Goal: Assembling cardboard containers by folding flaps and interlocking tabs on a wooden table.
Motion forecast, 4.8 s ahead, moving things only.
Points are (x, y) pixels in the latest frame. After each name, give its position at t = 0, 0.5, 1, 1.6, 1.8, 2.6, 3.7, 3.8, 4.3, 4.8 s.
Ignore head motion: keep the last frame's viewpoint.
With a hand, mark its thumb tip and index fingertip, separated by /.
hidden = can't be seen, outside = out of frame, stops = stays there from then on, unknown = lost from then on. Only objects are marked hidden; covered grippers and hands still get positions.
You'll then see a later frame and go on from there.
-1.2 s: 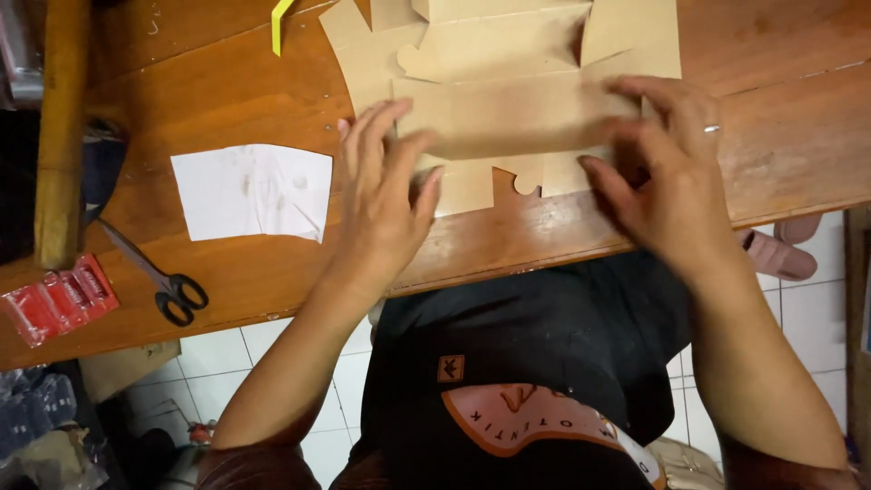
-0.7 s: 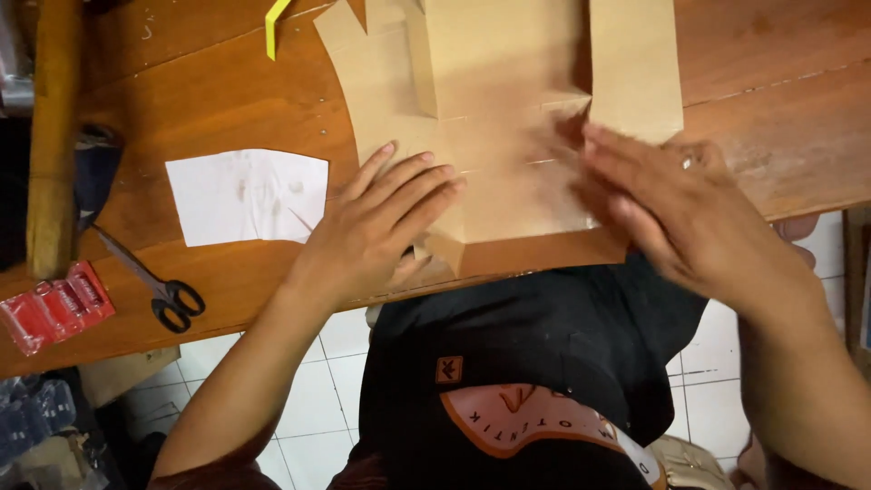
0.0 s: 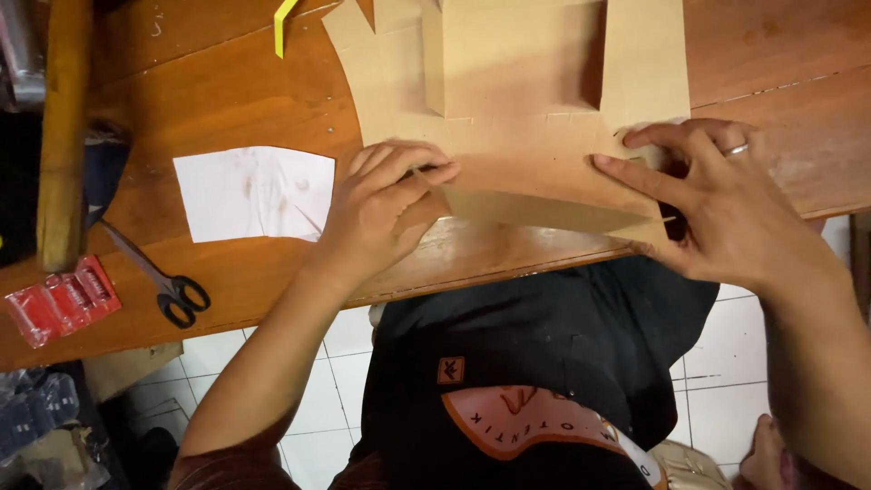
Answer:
brown die-cut cardboard box blank: (524, 125) (528, 82) (519, 78) (517, 84) (518, 90) (537, 159) (560, 118) (570, 73) (553, 61) (556, 68)
left hand: (434, 191)/(454, 172) (470, 166)/(451, 135) (464, 139)/(439, 85) (450, 181)/(447, 152) (444, 188)/(395, 130) (417, 192)/(491, 188) (469, 152)/(489, 130) (486, 128)/(474, 108) (505, 144)/(544, 106) (484, 156)/(498, 124)
right hand: (627, 232)/(595, 162) (592, 135)/(622, 151) (548, 106)/outside (586, 121)/(694, 37) (609, 131)/(650, 74) (653, 175)/(625, 144) (657, 159)/(620, 139) (643, 123)/(656, 150) (548, 95)/(667, 19) (640, 101)/(728, 20)

